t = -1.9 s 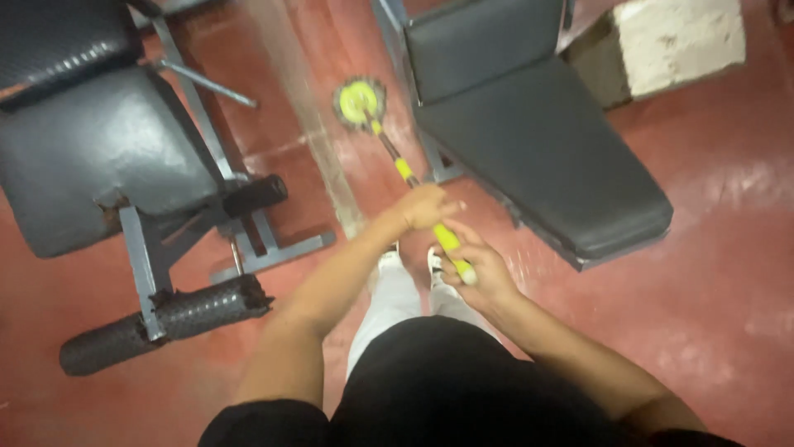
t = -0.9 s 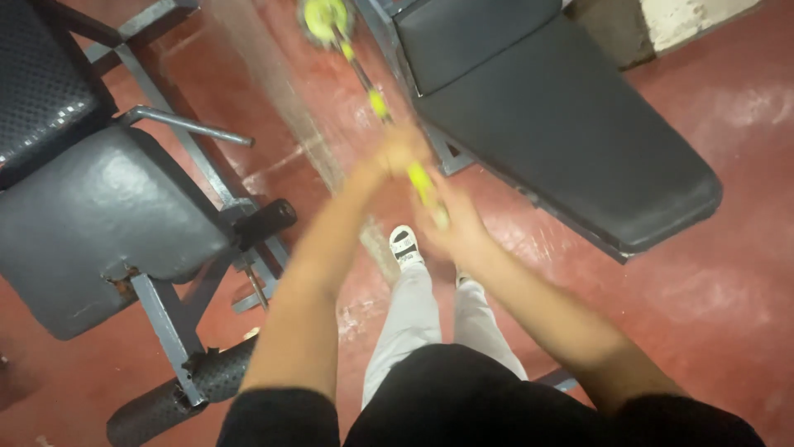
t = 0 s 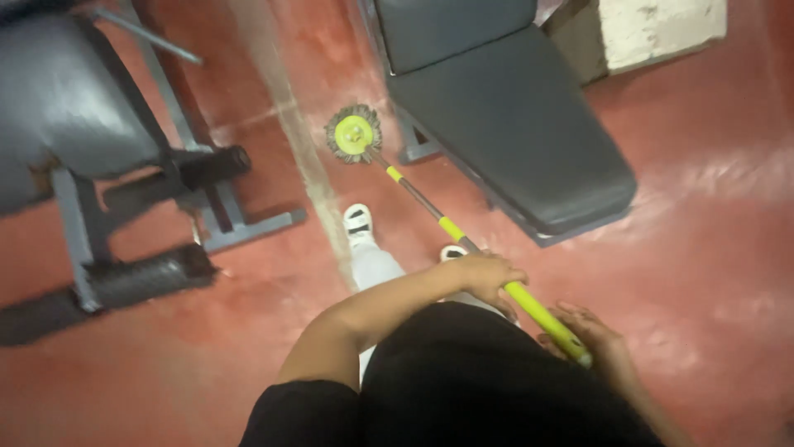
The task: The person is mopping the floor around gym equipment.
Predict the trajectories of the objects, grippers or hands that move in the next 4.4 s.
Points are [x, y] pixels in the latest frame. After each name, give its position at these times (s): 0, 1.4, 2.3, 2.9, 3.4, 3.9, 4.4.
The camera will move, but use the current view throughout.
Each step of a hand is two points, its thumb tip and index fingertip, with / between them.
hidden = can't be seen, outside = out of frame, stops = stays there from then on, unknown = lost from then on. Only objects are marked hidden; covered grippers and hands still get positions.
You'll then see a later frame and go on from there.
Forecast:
spin mop with yellow-green handle: [450, 228] [430, 252] [637, 326] [512, 350] [483, 314] [468, 341] [670, 341]
left hand: [512, 318]/[523, 285] [469, 273]/[463, 263] [716, 326]/[704, 319] [588, 338]/[572, 331] [558, 313]/[556, 309] [499, 325]/[489, 317] [751, 323]/[740, 311]
right hand: [574, 316]/[555, 308] [505, 306]/[505, 317] outside/[791, 340] [655, 364]/[644, 364] [611, 330]/[600, 323] [561, 364]/[540, 348] outside

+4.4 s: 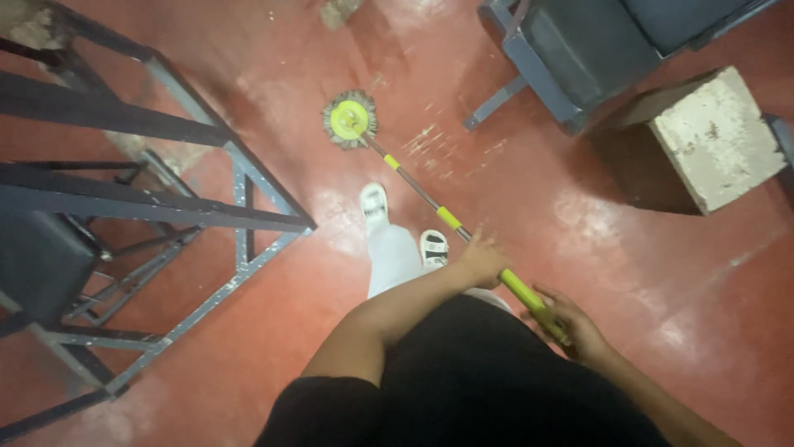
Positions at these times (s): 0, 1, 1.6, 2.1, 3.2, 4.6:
spin mop with yellow-green handle: [448, 219] [230, 41] [359, 237] [367, 325] [427, 308] [529, 297]
left hand: [496, 280]/[501, 272] [260, 96]/[262, 84] [385, 287]/[386, 282] [393, 375]/[396, 361] [439, 326]/[443, 312] [506, 297]/[510, 297]
right hand: [550, 306]/[533, 287] [255, 125]/[264, 113] [412, 330]/[412, 314] [404, 434]/[405, 420] [446, 442]/[438, 439] [607, 428]/[600, 429]

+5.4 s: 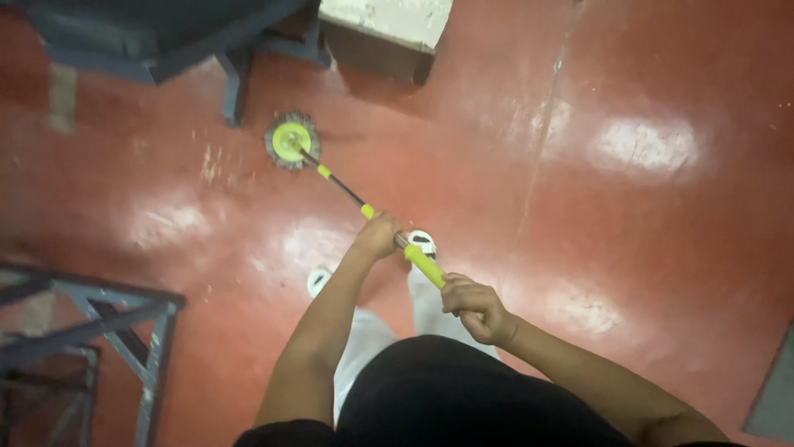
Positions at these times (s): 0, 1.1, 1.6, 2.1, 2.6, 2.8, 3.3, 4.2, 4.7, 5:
spin mop with yellow-green handle: [368, 212] [318, 231] [384, 304] [306, 191] [365, 278] [412, 342] [478, 292] [534, 160] [561, 92] [570, 24]
left hand: [408, 235]/[403, 237] [343, 307]/[335, 289] [416, 349]/[428, 342] [332, 234]/[337, 215] [406, 316]/[402, 310] [437, 383]/[435, 378] [463, 331]/[465, 325] [513, 192]/[503, 192] [565, 141]/[557, 148] [571, 84]/[563, 86]
right hand: [465, 311]/[449, 311] [352, 282]/[344, 283] [452, 408]/[451, 406] [345, 287]/[338, 289] [415, 396]/[403, 397] outside [460, 414]/[451, 409] [517, 264]/[526, 239] [582, 168]/[568, 166] [590, 101]/[583, 92]

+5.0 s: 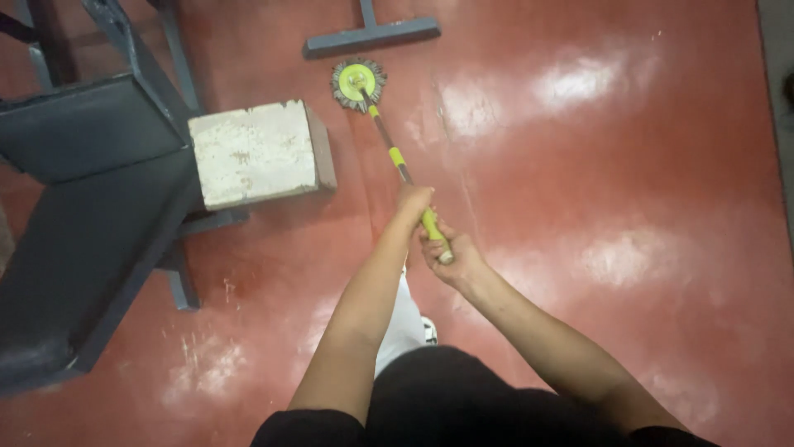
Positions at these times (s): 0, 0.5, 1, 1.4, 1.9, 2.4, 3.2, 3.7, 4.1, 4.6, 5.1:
spin mop with yellow-green handle: [396, 156] [379, 132] [444, 264] [517, 382] [496, 281] [463, 112] [488, 204] [537, 308] [509, 200] [491, 64] [459, 109]
left hand: [430, 188]/[426, 190] [412, 169]/[406, 171] [479, 295]/[468, 289] [535, 404]/[521, 387] [511, 295]/[505, 294] [479, 144]/[476, 146] [501, 236]/[493, 223] [555, 326]/[539, 317] [523, 208]/[518, 211] [511, 84]/[512, 83] [479, 128]/[486, 134]
right hand: [440, 221]/[430, 218] [415, 194]/[400, 195] [501, 353]/[485, 355] outside [518, 378]/[516, 372] [480, 179]/[478, 177] [510, 304]/[513, 305] [572, 421]/[573, 414] [549, 286]/[546, 280] [549, 80]/[547, 77] [517, 161]/[532, 137]

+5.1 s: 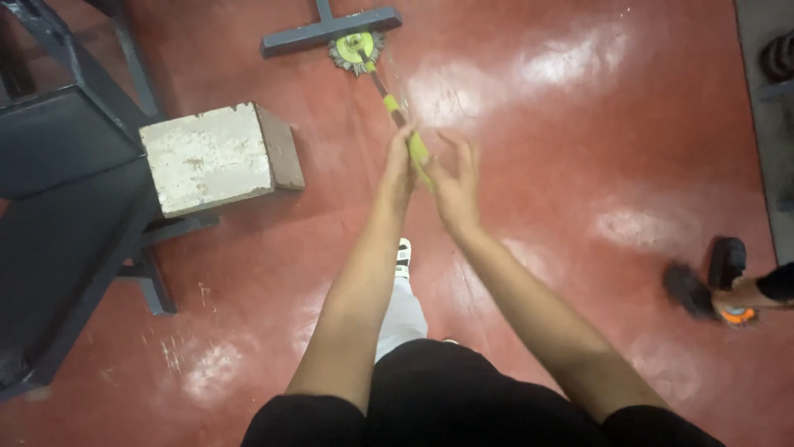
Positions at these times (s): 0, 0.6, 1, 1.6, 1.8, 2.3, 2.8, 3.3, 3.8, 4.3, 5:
spin mop with yellow-green handle: [391, 104] [443, 228] [499, 367] [460, 408] outside outside outside outside outside [363, 370] outside
left hand: [413, 124]/[422, 129] [469, 249]/[462, 240] [533, 378]/[519, 379] [504, 433]/[486, 431] outside outside outside [425, 434]/[423, 428] outside [382, 345]/[388, 354] outside
right hand: [431, 160]/[441, 134] [482, 319]/[482, 314] outside outside outside outside outside outside outside outside outside

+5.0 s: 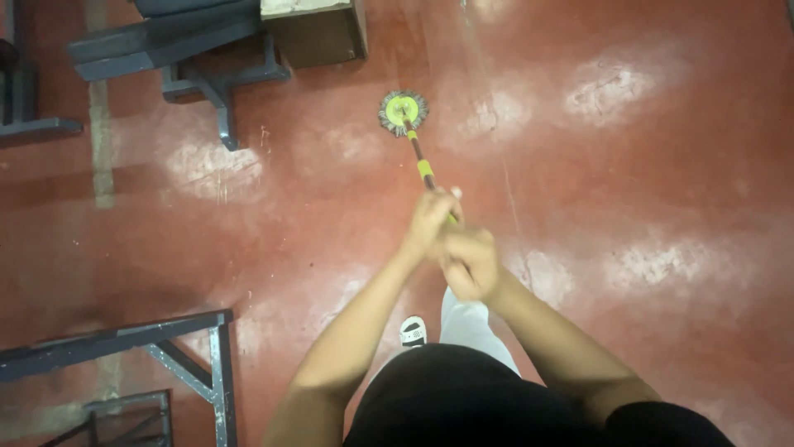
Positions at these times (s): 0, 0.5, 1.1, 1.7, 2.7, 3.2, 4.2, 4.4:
spin mop with yellow-green handle: [424, 169] [424, 213] [435, 225] [505, 208] [614, 216] [609, 150] [563, 79] [613, 201]
left hand: [456, 198]/[455, 220] [453, 214]/[445, 220] [458, 215]/[455, 227] [502, 239]/[501, 252] [608, 261]/[606, 275] [629, 212]/[621, 216] [552, 95]/[551, 100] [607, 235]/[607, 243]
right hand: [451, 259]/[437, 258] [450, 295]/[444, 302] [457, 295]/[461, 305] [506, 294]/[506, 294] [685, 333]/[685, 336] [691, 253]/[684, 259] [616, 124]/[611, 127] [728, 315]/[741, 322]

